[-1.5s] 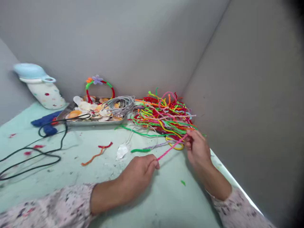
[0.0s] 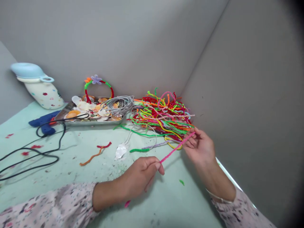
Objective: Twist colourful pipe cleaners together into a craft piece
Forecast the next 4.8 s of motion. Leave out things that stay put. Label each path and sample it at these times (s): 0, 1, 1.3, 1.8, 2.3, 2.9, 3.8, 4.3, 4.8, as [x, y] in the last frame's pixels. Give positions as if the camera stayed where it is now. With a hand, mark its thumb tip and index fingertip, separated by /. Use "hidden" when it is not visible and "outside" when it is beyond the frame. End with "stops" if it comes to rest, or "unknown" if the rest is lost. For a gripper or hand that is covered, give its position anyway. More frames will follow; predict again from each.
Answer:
pink pipe cleaner: [164, 159] [161, 158] [162, 157] [164, 159] [168, 145] [180, 146] [179, 137] [187, 134] [199, 141]
left hand: [161, 163]/[163, 175] [158, 162]/[161, 168] [157, 161]/[161, 168] [162, 163]/[164, 175] [154, 155]/[163, 166] [159, 160]/[164, 167] [158, 161]/[162, 154] [158, 159]/[157, 163] [153, 155]/[152, 160]
right hand: [192, 128]/[196, 132] [197, 132]/[198, 131] [198, 131]/[198, 129] [191, 128]/[194, 132] [200, 125]/[202, 127] [207, 124]/[208, 127] [211, 119]/[204, 122] [156, 154]/[153, 155] [159, 151]/[156, 151]

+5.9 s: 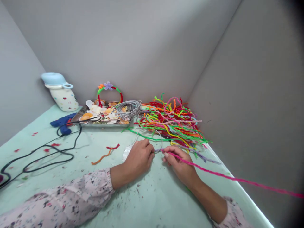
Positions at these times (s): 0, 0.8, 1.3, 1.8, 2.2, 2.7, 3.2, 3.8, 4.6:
pink pipe cleaner: [214, 173] [207, 177] [198, 179] [179, 187] [177, 188] [183, 189] [187, 183] [188, 190] [190, 189]
left hand: [154, 153]/[154, 154] [157, 152]/[157, 151] [158, 151]/[160, 148] [156, 150]/[161, 147] [156, 150]/[162, 147] [156, 150]/[164, 148] [156, 150]/[162, 148] [157, 147]/[158, 153] [160, 149]/[158, 154]
right hand: [166, 152]/[164, 151] [164, 155]/[163, 153] [163, 157]/[163, 154] [160, 162]/[157, 157] [160, 162]/[157, 157] [161, 162]/[158, 158] [164, 156]/[161, 148] [164, 156]/[161, 154] [165, 158]/[159, 157]

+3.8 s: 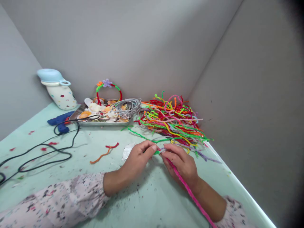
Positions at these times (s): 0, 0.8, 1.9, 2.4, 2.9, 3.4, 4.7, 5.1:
pink pipe cleaner: [189, 191] [192, 190] [197, 194] [191, 199] [192, 199] [192, 201] [193, 195] [200, 191]
left hand: [157, 146]/[158, 153] [161, 148]/[158, 154] [162, 152]/[161, 157] [165, 153]/[163, 157] [164, 152]/[163, 157] [162, 152]/[161, 158] [159, 153]/[160, 157] [157, 155]/[160, 158]

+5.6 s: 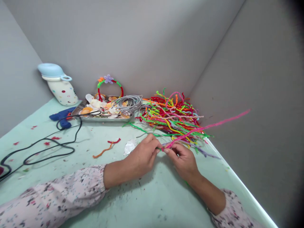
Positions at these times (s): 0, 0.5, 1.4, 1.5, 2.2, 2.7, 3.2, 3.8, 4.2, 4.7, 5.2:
pink pipe cleaner: [203, 129] [212, 122] [173, 121] [172, 121] [163, 115] [160, 119] [162, 121] [162, 119] [161, 125] [162, 123] [166, 122]
grey wire hoop with green wrapping: [162, 147] [163, 146] [161, 154] [161, 153] [169, 148] [173, 153] [175, 153] [175, 153] [174, 152] [172, 150] [173, 145]
left hand: [157, 150]/[162, 152] [157, 152]/[163, 155] [159, 155]/[160, 157] [159, 155]/[160, 157] [164, 149]/[160, 154] [166, 154]/[163, 159] [164, 155]/[164, 157] [165, 156]/[166, 157] [163, 155]/[167, 153] [163, 154]/[167, 153] [161, 150]/[164, 151]
right hand: [166, 148]/[166, 151] [166, 149]/[165, 152] [163, 150]/[162, 155] [163, 149]/[163, 154] [166, 153]/[163, 141] [169, 157]/[162, 150] [168, 157]/[166, 152] [170, 156]/[167, 153] [168, 155]/[166, 153] [166, 154]/[164, 156] [163, 157]/[164, 157]

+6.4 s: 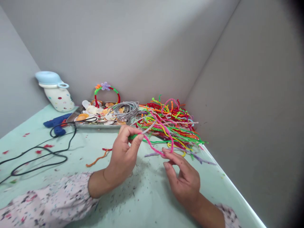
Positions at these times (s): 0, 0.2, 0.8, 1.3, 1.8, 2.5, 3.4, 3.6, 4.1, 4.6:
pink pipe cleaner: [172, 147] [171, 153] [181, 159] [176, 205] [180, 211] [187, 208] [193, 173] [193, 166] [184, 146] [177, 137]
grey wire hoop with green wrapping: [148, 129] [146, 127] [151, 145] [159, 154] [158, 156] [157, 156] [157, 158] [157, 157] [156, 158] [152, 144]
left hand: [142, 134]/[141, 135] [140, 132]/[140, 133] [150, 144]/[150, 147] [156, 156]/[157, 158] [155, 156]/[156, 163] [155, 159]/[158, 162] [154, 161]/[157, 165] [154, 160]/[156, 165] [154, 162]/[156, 166] [154, 163]/[157, 165]
right hand: [167, 164]/[164, 154] [164, 172]/[161, 162] [161, 158]/[162, 146] [161, 160]/[158, 159] [163, 164]/[158, 163] [162, 164]/[159, 164] [159, 162]/[160, 163] [158, 162]/[159, 163] [159, 158]/[160, 160] [159, 156]/[159, 161]

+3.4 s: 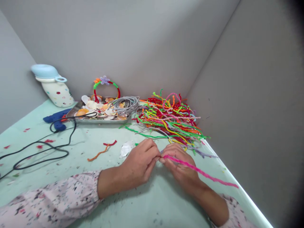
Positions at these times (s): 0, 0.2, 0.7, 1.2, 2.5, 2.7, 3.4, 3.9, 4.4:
pink pipe cleaner: [197, 170] [197, 162] [187, 142] [180, 133] [174, 126] [172, 129] [165, 134] [167, 133] [179, 130]
grey wire hoop with green wrapping: [160, 154] [160, 154] [159, 154] [155, 140] [154, 154] [154, 154] [156, 154] [161, 154] [161, 155]

